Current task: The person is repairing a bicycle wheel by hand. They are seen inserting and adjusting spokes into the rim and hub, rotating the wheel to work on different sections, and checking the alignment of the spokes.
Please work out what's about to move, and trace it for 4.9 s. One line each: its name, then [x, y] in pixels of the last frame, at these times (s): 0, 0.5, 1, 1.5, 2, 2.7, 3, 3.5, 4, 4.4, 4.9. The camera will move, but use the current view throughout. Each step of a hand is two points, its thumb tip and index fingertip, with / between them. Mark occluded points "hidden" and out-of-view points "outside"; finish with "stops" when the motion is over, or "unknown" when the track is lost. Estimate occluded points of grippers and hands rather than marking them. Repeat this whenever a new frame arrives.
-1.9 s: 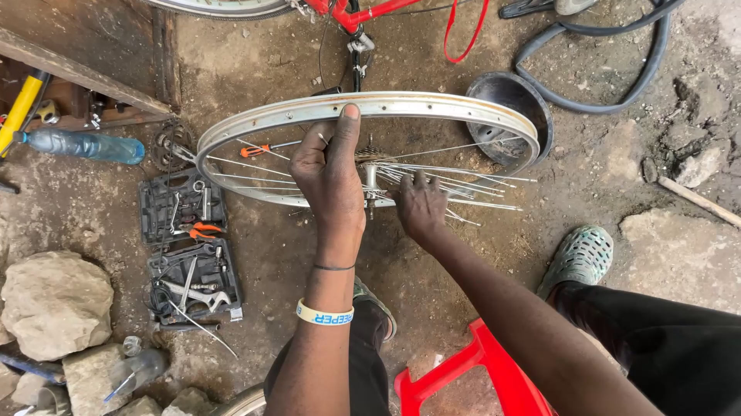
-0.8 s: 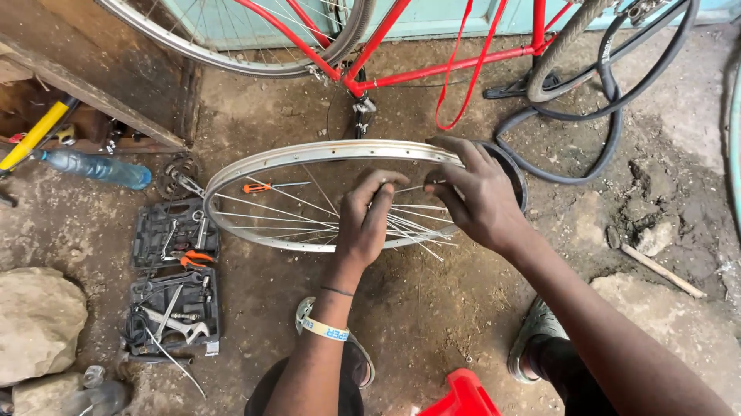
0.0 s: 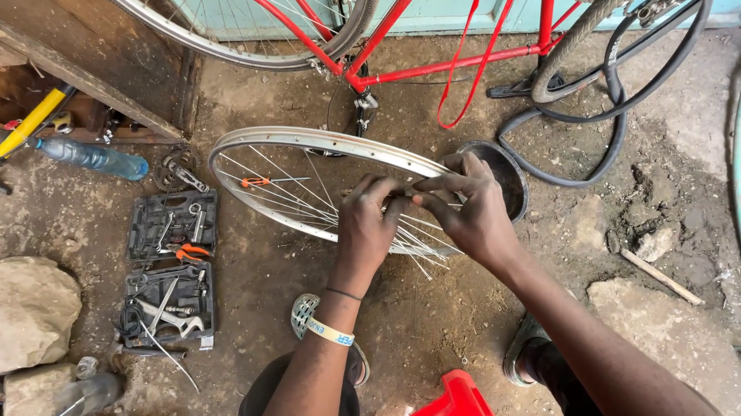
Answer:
silver bicycle wheel with loose spokes: [350, 193] [348, 193] [345, 195] [354, 192] [355, 197] [375, 182] [408, 195] [455, 231] [511, 221] [542, 184] [541, 173]
left hand: [405, 197]/[404, 185] [414, 203]/[407, 202] [366, 193]/[372, 203] [367, 187]/[374, 200] [355, 189]/[370, 200] [380, 175]/[392, 183] [408, 174]/[421, 165] [440, 202]/[460, 195] [522, 202]/[535, 200] [550, 175]/[548, 188] [539, 156]/[543, 155]
right hand: [416, 198]/[420, 191] [428, 197]/[421, 195] [414, 213]/[420, 211] [408, 219]/[421, 222] [409, 221]/[428, 194] [415, 223]/[425, 231] [432, 225]/[439, 235] [504, 194]/[496, 205] [486, 217]/[489, 216] [486, 207]/[484, 210] [475, 213]/[474, 212]

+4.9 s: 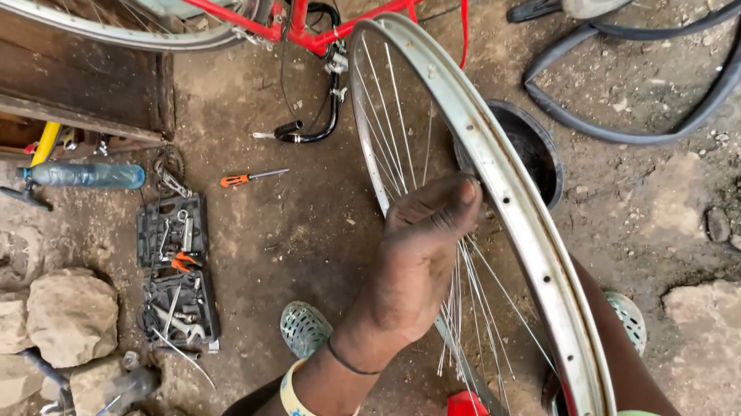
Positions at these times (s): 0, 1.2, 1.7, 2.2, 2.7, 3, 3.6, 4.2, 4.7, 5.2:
silver bicycle wheel with loose spokes: [475, 243] [414, 193] [430, 204] [429, 216] [385, 282] [394, 306] [350, 285] [345, 369] [351, 364] [338, 365]
left hand: [473, 206]/[479, 204] [374, 217]/[400, 196] [385, 205]/[417, 189] [401, 198]/[415, 215] [355, 185]/[387, 193] [388, 207]/[409, 221] [353, 236]/[381, 239] [364, 299]/[413, 256] [362, 299]/[395, 261] [372, 281]/[399, 253]
right hand: [501, 195]/[502, 193] [502, 183]/[494, 199] [491, 181]/[496, 184] [494, 190]/[496, 193] [519, 212]/[517, 202] [528, 236]/[527, 225] [494, 281]/[490, 257] [387, 281]/[391, 271] [365, 265]/[379, 276] [285, 317]/[302, 307]

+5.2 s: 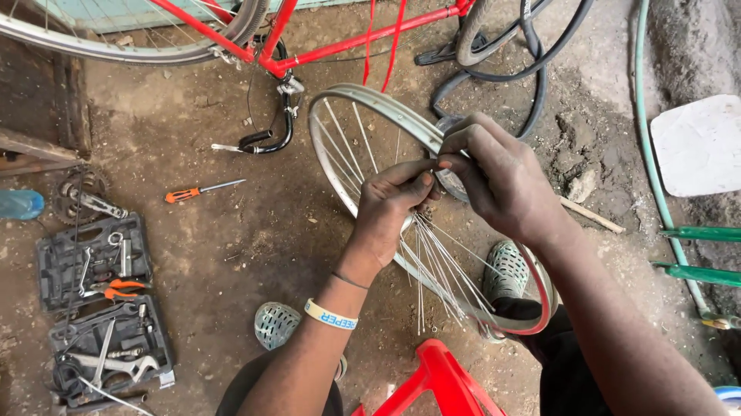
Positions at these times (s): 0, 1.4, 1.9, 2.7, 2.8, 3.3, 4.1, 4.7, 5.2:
silver bicycle wheel with loose spokes: [432, 213] [368, 178] [376, 179] [383, 178] [384, 183] [402, 193] [417, 195] [418, 195] [424, 198]
left hand: [431, 178]/[440, 164] [420, 176]/[422, 154] [404, 164]/[399, 154] [403, 155]/[411, 155] [404, 150]/[411, 146] [427, 165]/[422, 159] [440, 173]/[436, 164] [441, 176]/[446, 165] [456, 187]/[461, 180]
right hand: [440, 158]/[444, 156] [445, 145]/[437, 151] [448, 141]/[441, 147] [436, 145]/[432, 150] [437, 140]/[435, 147] [452, 136]/[436, 131] [454, 155]/[443, 156] [460, 156]/[447, 159] [479, 178]/[463, 176]

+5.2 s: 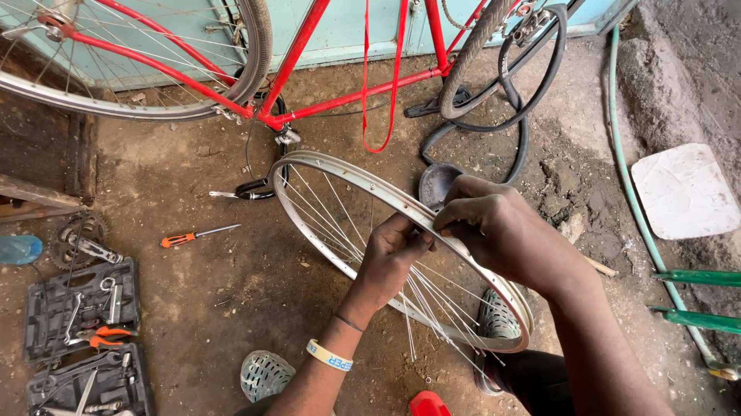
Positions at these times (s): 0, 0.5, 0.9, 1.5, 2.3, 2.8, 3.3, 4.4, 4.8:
silver bicycle wheel with loose spokes: [399, 251] [407, 253] [402, 256] [402, 255] [399, 255] [402, 256] [400, 253] [412, 319] [403, 313]
left hand: [432, 239]/[436, 232] [435, 231]/[438, 225] [428, 230]/[429, 226] [426, 227]/[427, 224] [426, 229]/[428, 222] [424, 231]/[426, 226] [424, 230]/[427, 226] [431, 298]/[440, 288] [429, 295]/[431, 289]
right hand: [448, 233]/[432, 231] [447, 225]/[433, 223] [434, 227]/[424, 220] [433, 220]/[427, 218] [427, 218]/[426, 223] [427, 223]/[423, 225] [433, 224]/[428, 221] [459, 325]/[446, 319] [447, 317]/[426, 311]

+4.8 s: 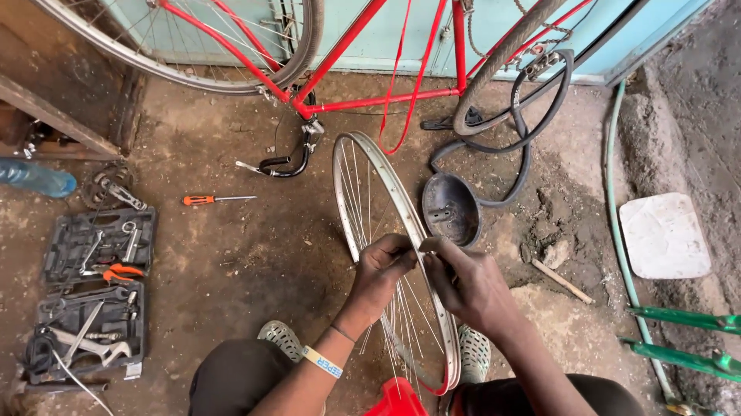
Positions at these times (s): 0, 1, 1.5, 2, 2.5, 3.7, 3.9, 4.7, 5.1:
left hand: [419, 253]/[422, 248] [424, 250]/[442, 247] [427, 252]/[439, 249] [425, 246]/[444, 242] [432, 252]/[446, 250] [424, 250]/[434, 241] [417, 248]/[433, 239] [420, 251]/[431, 238] [418, 249]/[426, 238]
right hand: [431, 266]/[416, 258] [431, 263]/[420, 259] [434, 261]/[428, 257] [434, 267]/[422, 254] [433, 268]/[435, 247] [431, 266]/[431, 237] [428, 267]/[430, 237] [428, 266]/[429, 234] [425, 263]/[426, 233]

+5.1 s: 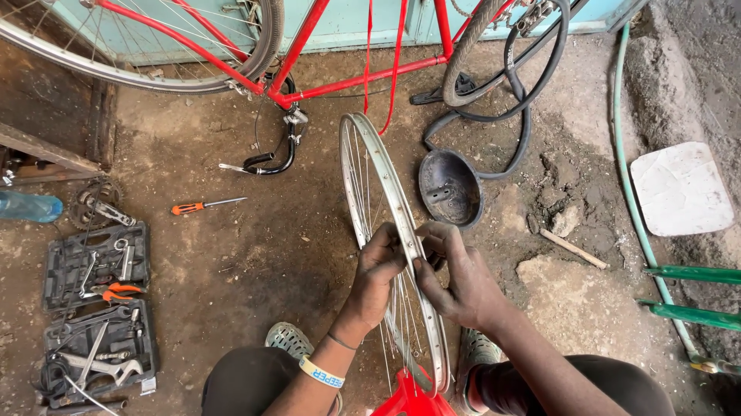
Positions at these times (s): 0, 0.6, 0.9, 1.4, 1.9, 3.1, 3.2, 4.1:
silver bicycle wheel with loose spokes: [395, 252] [396, 252] [397, 252] [398, 251] [391, 252] [340, 231] [336, 229] [336, 239]
left hand: [409, 246]/[417, 233] [412, 246]/[422, 240] [411, 244]/[426, 248] [411, 244]/[421, 242] [406, 244]/[411, 234] [345, 200]/[351, 206] [335, 195]/[342, 199] [355, 208]/[358, 202]
right hand: [417, 263]/[415, 229] [423, 256]/[416, 247] [423, 254]/[417, 254] [427, 257]/[416, 251] [417, 259]/[415, 228] [404, 287]/[402, 265] [396, 272]/[406, 267] [414, 216]/[421, 212]

